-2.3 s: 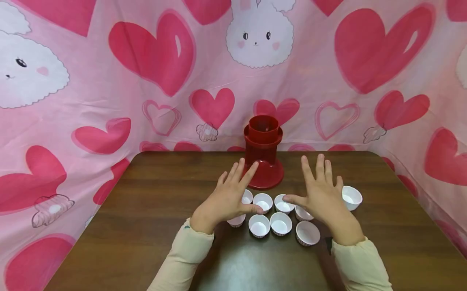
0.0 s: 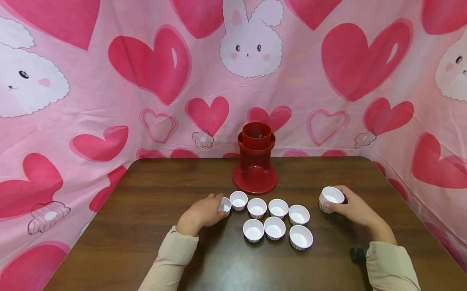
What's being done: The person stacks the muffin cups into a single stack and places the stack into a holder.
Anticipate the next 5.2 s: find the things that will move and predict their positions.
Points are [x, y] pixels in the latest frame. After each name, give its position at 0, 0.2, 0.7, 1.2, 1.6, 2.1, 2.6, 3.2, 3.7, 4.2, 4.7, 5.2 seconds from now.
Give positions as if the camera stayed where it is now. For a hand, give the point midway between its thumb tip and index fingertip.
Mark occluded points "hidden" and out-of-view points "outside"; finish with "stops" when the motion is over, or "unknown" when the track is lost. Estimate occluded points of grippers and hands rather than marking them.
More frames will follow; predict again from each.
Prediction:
white paper muffin cup: [224, 206] [224, 207] [219, 202] [235, 188] [245, 186] [275, 179] [300, 178] [321, 180] [324, 186] [330, 187] [335, 190] [334, 194]
left hand: [225, 208] [225, 211] [221, 204] [238, 189] [248, 185] [279, 180] [305, 179] [326, 182] [329, 189] [334, 190] [339, 192] [337, 198]

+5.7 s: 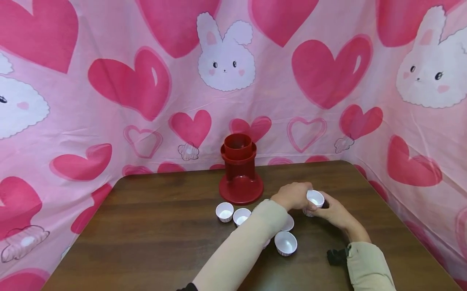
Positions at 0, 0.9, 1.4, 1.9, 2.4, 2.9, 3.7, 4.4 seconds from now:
white paper muffin cup: [225, 212] [225, 212] [225, 212] [225, 212] [221, 212] [221, 210] [219, 202] [235, 195]
left hand: [316, 204] [303, 197] [268, 192] [235, 199] [229, 210] [226, 210] [225, 201] [241, 194]

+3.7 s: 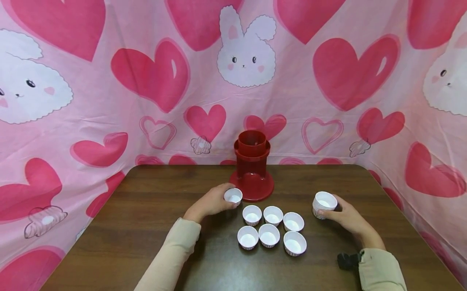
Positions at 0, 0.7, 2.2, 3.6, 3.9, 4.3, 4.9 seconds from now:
white paper muffin cup: [233, 197] [249, 192] [289, 183] [313, 181] [321, 189] [327, 193] [331, 198]
left hand: [236, 198] [252, 192] [292, 185] [318, 181] [325, 189] [331, 194] [335, 199]

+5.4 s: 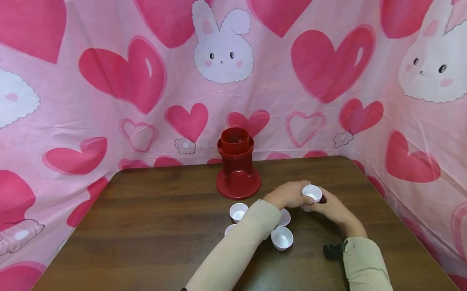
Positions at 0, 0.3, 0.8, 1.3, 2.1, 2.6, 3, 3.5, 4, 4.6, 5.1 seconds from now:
white paper muffin cup: [239, 213] [239, 213] [239, 213] [239, 213] [239, 213] [237, 213] [237, 213] [237, 212] [236, 209] [244, 201] [250, 199]
left hand: [315, 193] [310, 198] [292, 198] [267, 201] [236, 210] [236, 213] [240, 213] [242, 212] [241, 211] [248, 203] [254, 200]

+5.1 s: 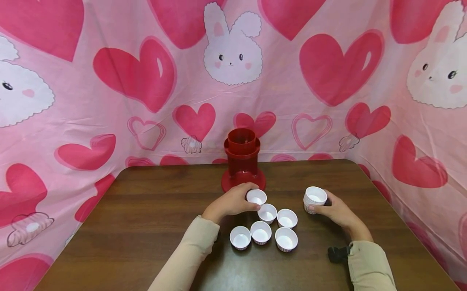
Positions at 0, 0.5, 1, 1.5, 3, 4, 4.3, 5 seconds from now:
white paper muffin cup: [256, 199] [262, 197] [268, 197] [275, 198] [310, 191] [318, 194] stops
left hand: [260, 200] [266, 198] [271, 199] [279, 200] [314, 193] [323, 193] [321, 195] [309, 208]

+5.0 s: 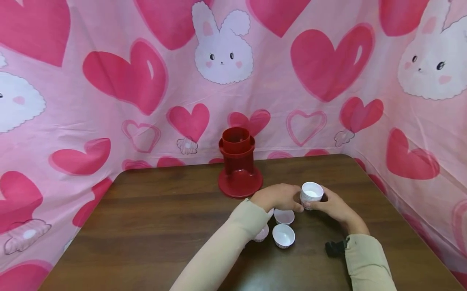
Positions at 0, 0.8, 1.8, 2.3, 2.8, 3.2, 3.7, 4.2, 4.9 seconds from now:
white paper muffin cup: [237, 236] [237, 236] [239, 234] [235, 226] [235, 213] [238, 209] [243, 200] [254, 197] [273, 190]
left hand: [305, 204] [261, 221] [241, 240] [236, 233] [239, 215] [242, 212] [247, 202] [259, 200] [278, 192]

